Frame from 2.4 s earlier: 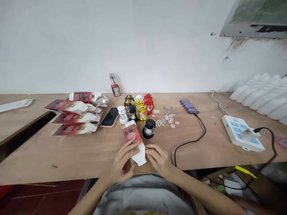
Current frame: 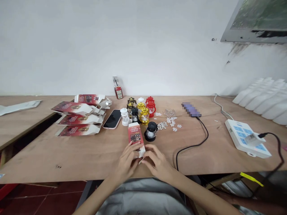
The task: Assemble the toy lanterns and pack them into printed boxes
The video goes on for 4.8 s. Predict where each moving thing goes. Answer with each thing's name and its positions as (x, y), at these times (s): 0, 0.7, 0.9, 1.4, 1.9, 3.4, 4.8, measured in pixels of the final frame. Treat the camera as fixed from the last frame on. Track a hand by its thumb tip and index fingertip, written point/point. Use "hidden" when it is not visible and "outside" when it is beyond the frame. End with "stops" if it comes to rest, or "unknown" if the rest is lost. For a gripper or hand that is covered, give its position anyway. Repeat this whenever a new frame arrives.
red printed box: (136, 139) (137, 140) (137, 140) (137, 140) (135, 149) (135, 135) (142, 143)
black toy lantern: (151, 131) (151, 131) (151, 131) (151, 131) (151, 131) (144, 136) (144, 139)
left hand: (139, 157)/(142, 156) (140, 160)/(145, 153) (139, 160)/(146, 152) (138, 160)/(145, 154) (127, 167)/(121, 151) (146, 151)/(137, 138) (143, 150)/(138, 136)
right hand: (144, 162)/(142, 159) (147, 158)/(146, 158) (148, 157)/(147, 158) (146, 157)/(145, 151) (145, 167)/(140, 159) (151, 126)/(153, 103) (147, 131)/(143, 126)

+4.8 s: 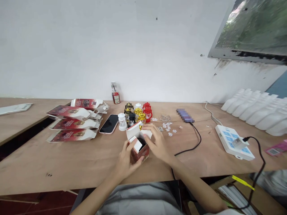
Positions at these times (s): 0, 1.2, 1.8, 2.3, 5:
red printed box: (139, 147) (140, 149) (141, 150) (140, 148) (127, 99)
left hand: (140, 155)/(136, 140) (137, 152)/(126, 135) (133, 150)/(139, 142) (132, 153)/(140, 146) (139, 136)/(146, 129)
right hand: (145, 135)/(141, 130) (141, 144)/(134, 140) (142, 148)/(137, 144) (143, 154)/(138, 147) (163, 137)/(158, 132)

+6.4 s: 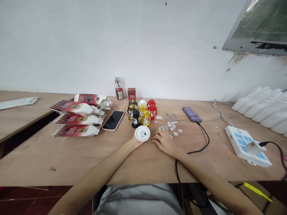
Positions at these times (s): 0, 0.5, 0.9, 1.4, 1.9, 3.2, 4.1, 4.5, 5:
right hand: (153, 140)/(153, 140) (151, 135)/(150, 135) (150, 135)/(150, 139) (152, 134)/(147, 133) (157, 129)/(154, 127) (156, 131)/(155, 133) (161, 135)/(161, 137) (163, 137)/(161, 139) (151, 132)/(149, 134)

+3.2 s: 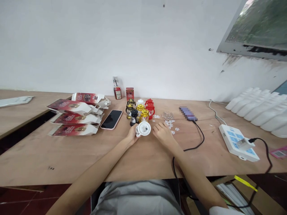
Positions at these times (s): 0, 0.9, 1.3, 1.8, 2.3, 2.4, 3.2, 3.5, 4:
small white battery cover: hidden hidden hidden hidden hidden hidden (167, 136) (166, 134) (159, 127)
right hand: (154, 129)/(153, 131) (159, 133)/(159, 135) (160, 136)/(158, 138) (149, 130)/(147, 133) (151, 132)/(144, 127) (159, 126)/(152, 119) (170, 136)/(168, 136) (168, 139)/(166, 137) (159, 128)/(160, 125)

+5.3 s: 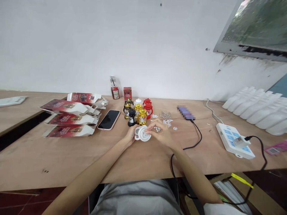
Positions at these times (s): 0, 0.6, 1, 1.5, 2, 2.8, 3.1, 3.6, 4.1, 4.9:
white toy lantern: (142, 133) (142, 134) (142, 136) (140, 129) (141, 125) (156, 112) (137, 122) (140, 123) stops
left hand: (140, 126)/(141, 129) (140, 126)/(141, 128) (140, 126)/(140, 129) (136, 118)/(138, 124) (133, 116)/(138, 117) (146, 130)/(147, 127) (144, 127)/(145, 125) (149, 131)/(145, 128) stops
right hand: (146, 132)/(147, 130) (144, 134)/(143, 126) (143, 136)/(141, 131) (152, 133)/(144, 131) (152, 129)/(145, 128) (158, 125)/(161, 122) (147, 133)/(141, 131) (167, 116)/(165, 116) (163, 113)/(164, 113) (177, 103)/(176, 104)

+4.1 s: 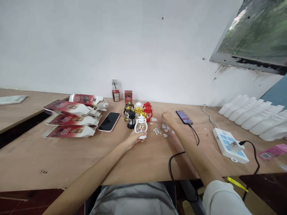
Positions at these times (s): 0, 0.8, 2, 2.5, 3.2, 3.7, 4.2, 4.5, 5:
white toy lantern: (141, 127) (141, 126) (141, 126) (140, 126) (141, 126) (141, 126) (143, 127) (145, 128) (139, 117)
thin wire lantern handle: hidden hidden hidden hidden hidden (175, 115) (174, 113) (161, 117) (155, 124)
left hand: (148, 134)/(145, 131) (148, 132)/(145, 131) (148, 132)/(144, 131) (148, 132)/(144, 131) (148, 132)/(144, 131) (148, 133)/(145, 132) (149, 133)/(146, 131) (148, 130)/(148, 133) (140, 120)/(142, 122)
right hand: (163, 117)/(163, 117) (176, 107)/(175, 108) (172, 114)/(170, 114) (170, 110)/(166, 108) (173, 113)/(172, 109) (175, 112)/(175, 111) (173, 110)/(175, 110) (162, 116)/(162, 117) (159, 123)/(160, 125)

